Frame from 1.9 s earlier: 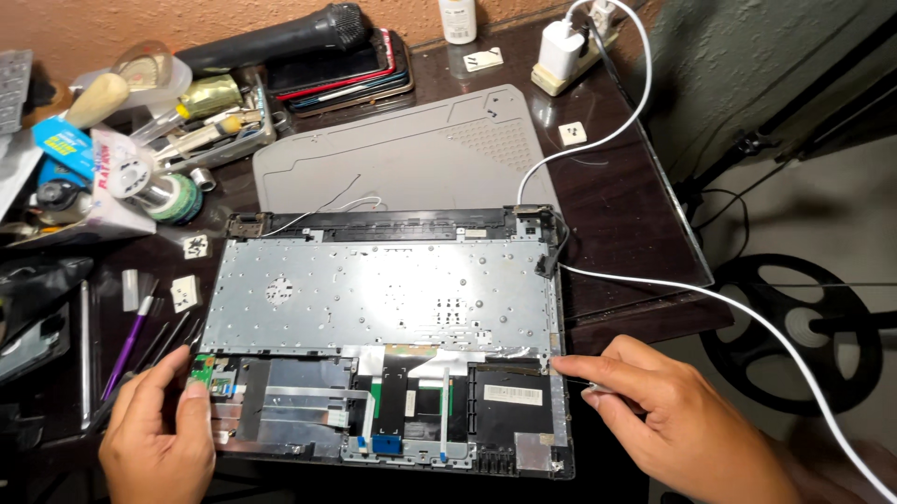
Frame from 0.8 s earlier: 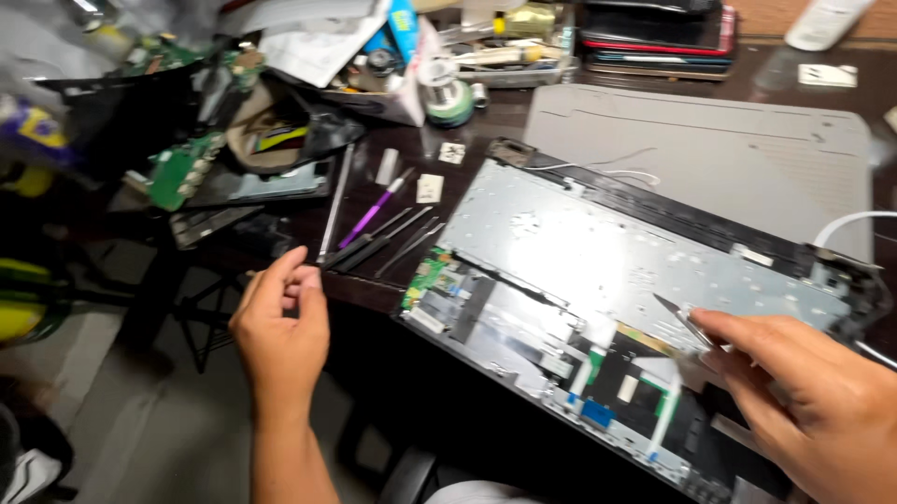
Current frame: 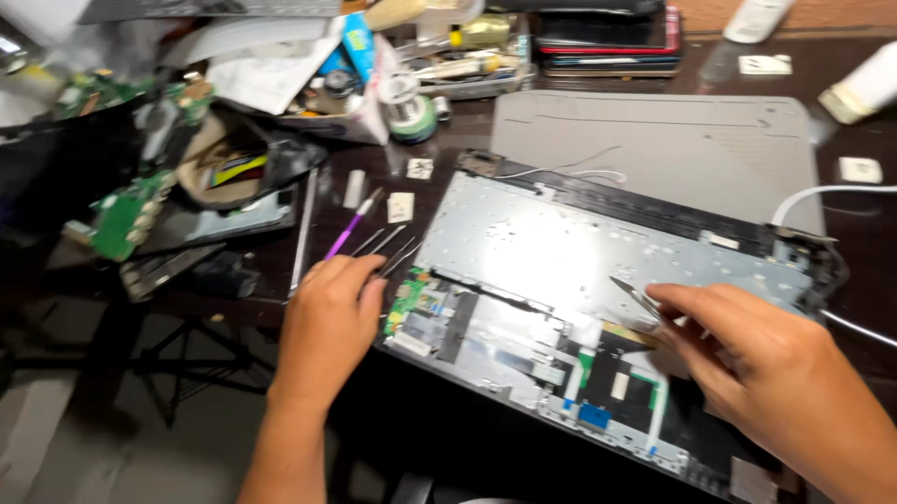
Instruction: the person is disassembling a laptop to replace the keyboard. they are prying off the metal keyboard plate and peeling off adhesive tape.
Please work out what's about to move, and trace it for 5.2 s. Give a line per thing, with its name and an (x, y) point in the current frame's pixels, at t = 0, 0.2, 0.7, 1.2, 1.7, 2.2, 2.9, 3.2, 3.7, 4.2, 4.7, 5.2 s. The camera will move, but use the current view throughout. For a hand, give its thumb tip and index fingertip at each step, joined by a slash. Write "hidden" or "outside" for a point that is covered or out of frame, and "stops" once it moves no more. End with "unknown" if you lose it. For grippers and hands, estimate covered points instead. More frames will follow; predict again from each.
silver craft knife: (655, 309) (708, 310) (790, 294) (663, 254) (519, 271) (378, 294) (359, 283) (447, 268) stops
metal tweezers: (397, 262) (388, 255) (506, 337) (657, 312) (678, 285) (751, 321) (828, 418) (813, 420) (812, 424) (819, 425) (817, 432) (791, 402)
strip of silver foil tape: (714, 377) (714, 377) (714, 377) (714, 377) (714, 377) (714, 377) (714, 377) (714, 377) (714, 377) (714, 377) (736, 387) (749, 385)
left hand: (377, 284)/(381, 261) (365, 281)/(372, 256) (497, 358)/(517, 348) (651, 326)/(661, 328) (453, 301)/(466, 289) (319, 315)/(314, 299) (310, 304)/(306, 285) (391, 312)/(390, 296) (718, 401)/(737, 360) (698, 396)/(736, 353) (710, 393)/(739, 353) (709, 389)/(739, 352)
right hand: (668, 338)/(651, 297) (699, 337)/(690, 297) (698, 276)/(712, 261) (672, 307)/(618, 285) (675, 289)/(635, 309) (748, 313)/(734, 281) (843, 429)/(831, 399) (819, 423)/(802, 394) (813, 426)/(798, 406) (811, 419)/(799, 410) (807, 420)/(783, 411) (831, 425)/(805, 405)

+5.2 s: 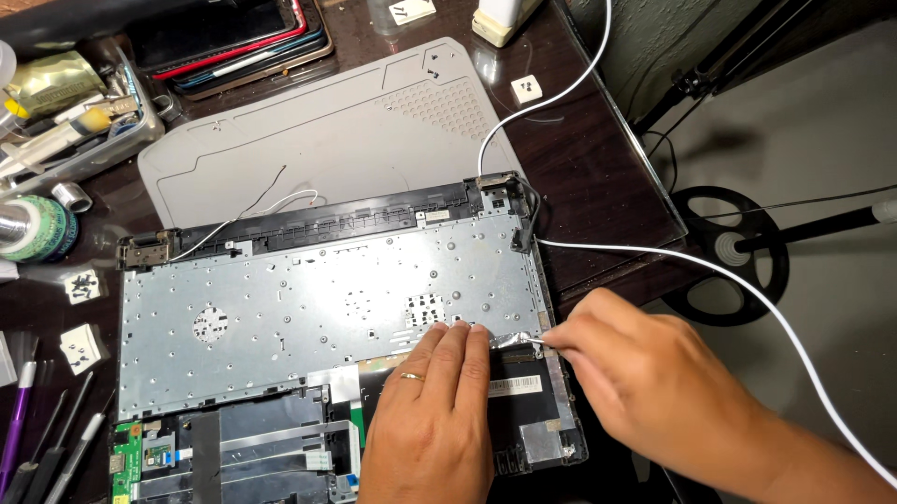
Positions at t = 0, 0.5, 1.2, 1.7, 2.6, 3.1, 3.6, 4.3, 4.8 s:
metal tweezers: (544, 342) (539, 347) (558, 348) (545, 348) (549, 351) (546, 353) (548, 353) (543, 352) (547, 361)
left hand: (468, 381)/(482, 326) (467, 382)/(482, 325) (496, 362)/(488, 316) (495, 360)/(487, 311) (473, 371)/(484, 331) (472, 373)/(484, 333) (472, 376)/(483, 332) (472, 375)/(483, 330) (520, 395)/(516, 339)
right hand: (575, 348)/(550, 342) (573, 346)/(549, 342) (574, 347)/(555, 332) (576, 347)/(562, 346) (592, 343)/(568, 349) (580, 344)/(564, 350) (582, 345)/(566, 349) (574, 344)/(563, 349) (581, 352)/(564, 353)

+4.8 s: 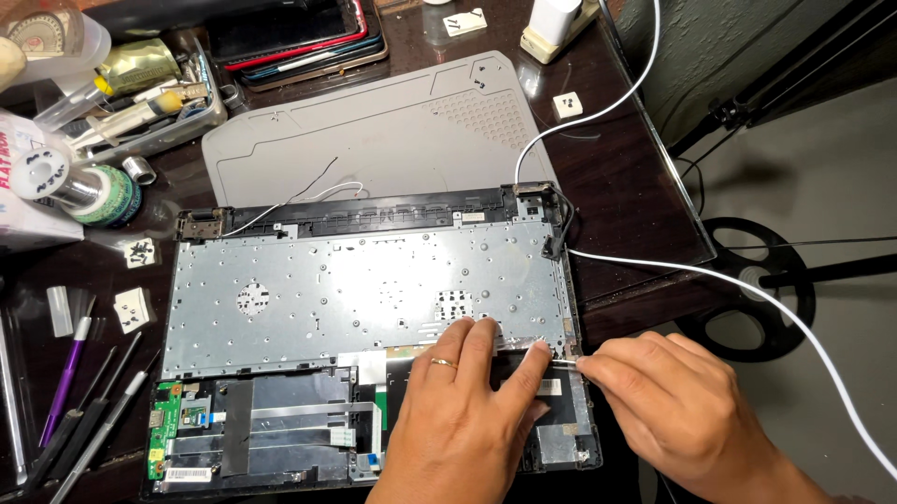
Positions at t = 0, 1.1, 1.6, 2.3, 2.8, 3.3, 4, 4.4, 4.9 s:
metal tweezers: (568, 364) (559, 349) (573, 345) (556, 348) (553, 343) (549, 345) stops
left hand: (538, 396)/(539, 340) (542, 412)/(539, 354) (541, 413)/(540, 355) (535, 415)/(533, 363) (533, 414)/(530, 364) (532, 413)/(529, 363) (527, 412)/(525, 368) stops
right hand: (601, 358)/(586, 358) (574, 348)/(570, 345) (577, 346)/(566, 347) (575, 352)/(571, 344) (572, 342)/(562, 338) (570, 344)/(566, 341) (567, 341)/(564, 339) (573, 341)/(568, 342) (565, 342)/(559, 336)

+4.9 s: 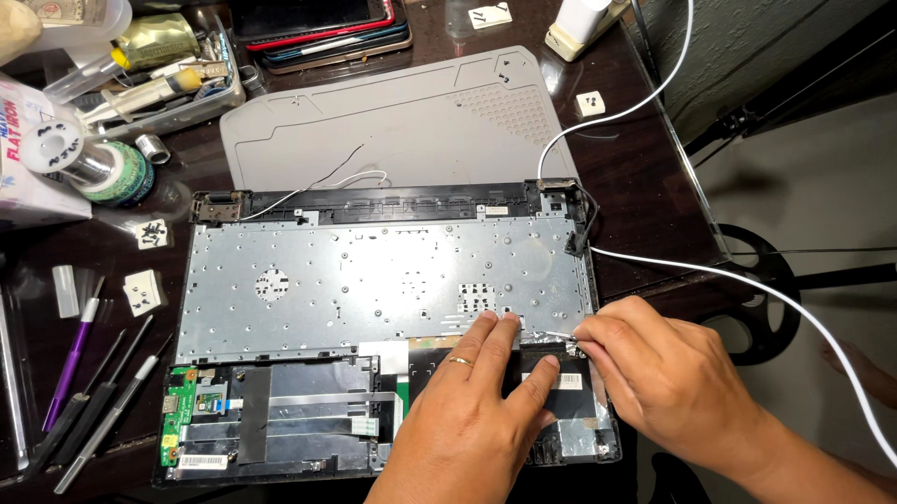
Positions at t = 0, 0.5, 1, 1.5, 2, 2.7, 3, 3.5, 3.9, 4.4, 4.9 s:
metal tweezers: (569, 337) (568, 339) (569, 338) (566, 336) (588, 321) (561, 344) (560, 336) (565, 335) (561, 344) (553, 328) (564, 325)
strip of silver foil tape: (540, 337) (540, 337) (540, 338) (538, 338) (530, 343) (530, 343) (509, 344) stops
left hand: (546, 407)/(549, 361) (546, 406)/(547, 362) (546, 410)/(544, 366) (543, 409)/(543, 368) (545, 409)/(542, 367) (511, 401)/(496, 366) (497, 391)/(482, 335) (494, 388)/(485, 331) stops
right hand: (589, 337)/(583, 331) (592, 335)/(586, 334) (588, 338)/(583, 332) (589, 334)/(583, 335) (609, 333)/(596, 315) (580, 347)/(565, 335) (583, 337)/(575, 331) (589, 338)/(570, 331) (575, 341)/(553, 324) (578, 344)/(571, 336) (577, 337)/(563, 324)

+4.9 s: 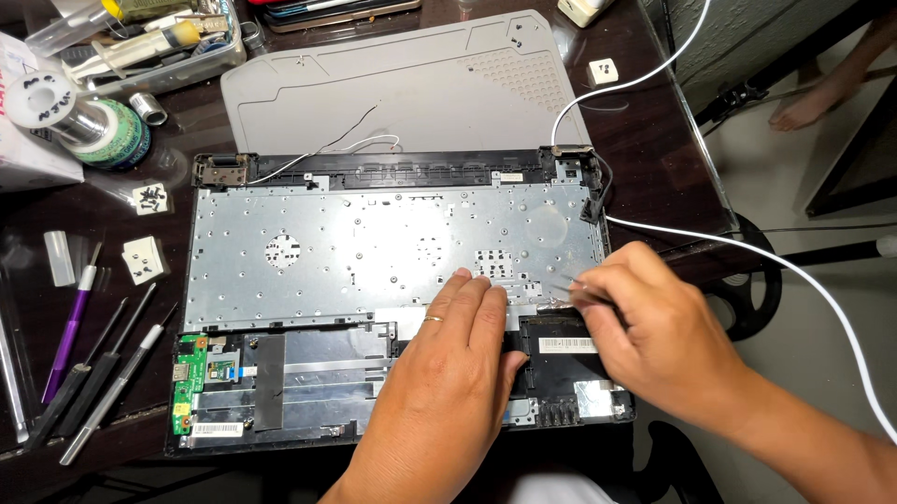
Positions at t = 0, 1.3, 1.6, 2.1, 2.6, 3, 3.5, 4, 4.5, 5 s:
metal tweezers: (579, 291) (568, 311) (551, 295) (567, 299) (547, 297) (581, 288) (610, 300) (577, 344) (624, 371) (667, 303)
strip of silver foil tape: (527, 308) (528, 309) (522, 308) (524, 308) (522, 310) (530, 309) (530, 309) (558, 312) (555, 314) (568, 319)
left hand: (518, 351)/(505, 291) (515, 350)/(507, 289) (508, 344)/(502, 276) (504, 342)/(500, 271) (497, 340)/(499, 272) (500, 340)/(500, 272) (504, 343)/(503, 285) (531, 338)/(538, 290) (506, 356)/(556, 313) (510, 363)/(555, 321)
right hand: (591, 303)/(578, 290) (586, 309)/(567, 291) (575, 310)/(577, 303) (586, 312)/(570, 296) (572, 312)/(568, 300) (589, 307)/(567, 265) (598, 314)/(588, 284) (604, 312)/(575, 310) (603, 346)/(572, 320) (632, 329)/(605, 285)

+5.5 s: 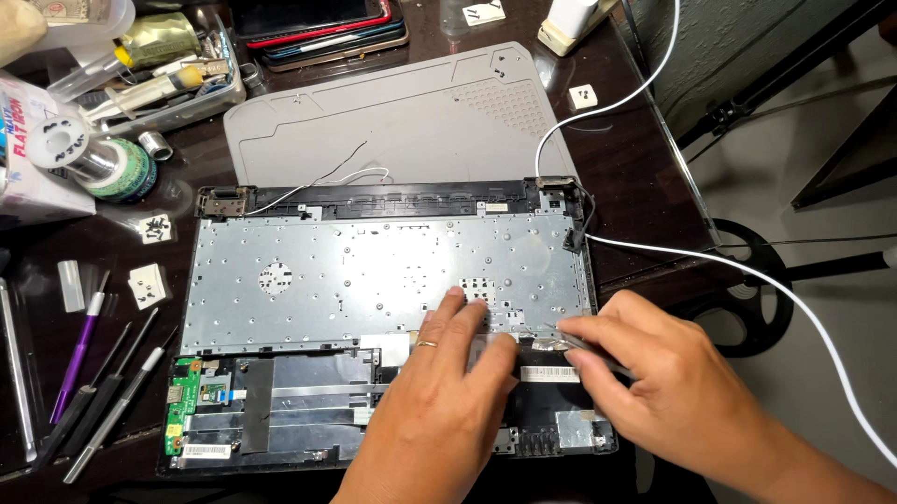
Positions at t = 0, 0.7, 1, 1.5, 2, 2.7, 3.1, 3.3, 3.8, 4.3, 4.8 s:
metal tweezers: (586, 347) (536, 336) (540, 336) (547, 337) (535, 334) (534, 334) (537, 333) (537, 333) (534, 334) (538, 329) (542, 333)
strip of silver foil tape: (544, 342) (520, 341) (523, 340) (523, 339) (521, 339) (518, 337) (518, 337) (518, 338) (517, 338) (520, 337) (536, 338)
left hand: (490, 371)/(502, 344) (489, 367)/(478, 329) (490, 366)/(479, 325) (490, 366)/(480, 322) (489, 367)/(479, 323) (490, 366)/(477, 321) (490, 366)/(479, 320) (491, 366)/(478, 323) (491, 365)/(477, 321) (490, 365)/(480, 324) (478, 355)/(506, 352)
right hand: (576, 352)/(560, 325) (557, 347)/(546, 338) (560, 339)/(548, 338) (562, 343)/(551, 334) (552, 340)/(542, 333) (553, 336)/(543, 331) (548, 334)/(538, 330) (551, 332)/(539, 331) (556, 332)/(541, 329) stops

